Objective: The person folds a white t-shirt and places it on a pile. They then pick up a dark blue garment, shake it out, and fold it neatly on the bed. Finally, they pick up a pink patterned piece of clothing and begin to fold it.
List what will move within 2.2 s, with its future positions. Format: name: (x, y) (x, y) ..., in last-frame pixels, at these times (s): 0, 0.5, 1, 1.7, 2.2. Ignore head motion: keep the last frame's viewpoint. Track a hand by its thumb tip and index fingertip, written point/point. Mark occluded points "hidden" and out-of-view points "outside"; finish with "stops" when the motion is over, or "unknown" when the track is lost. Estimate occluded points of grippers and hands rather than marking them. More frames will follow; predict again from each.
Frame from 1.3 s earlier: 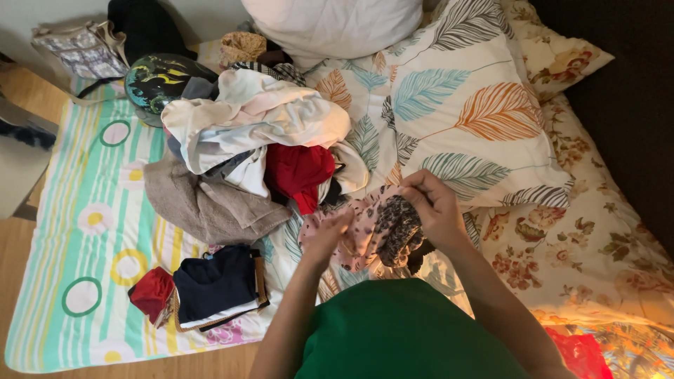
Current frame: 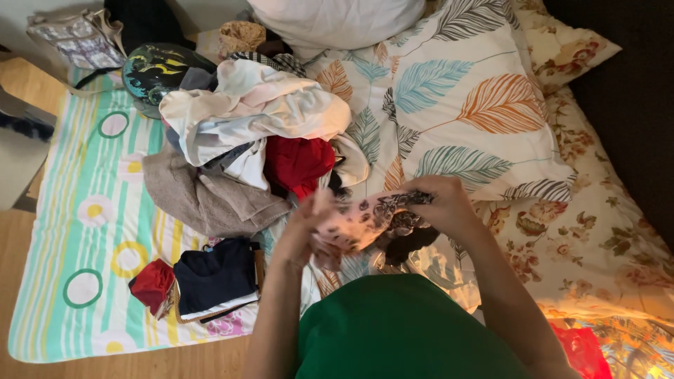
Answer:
pink and black patterned garment: (371, 223) (332, 214) (355, 215) (352, 218) (356, 229)
left hand: (332, 206)/(331, 194) (351, 216)/(288, 189) (391, 241)/(330, 188) (346, 213)/(327, 177) (337, 209)/(338, 186)
right hand: (406, 207)/(402, 189) (396, 201)/(393, 191) (378, 194)/(377, 174) (387, 206)/(391, 206) (380, 204)/(371, 215)

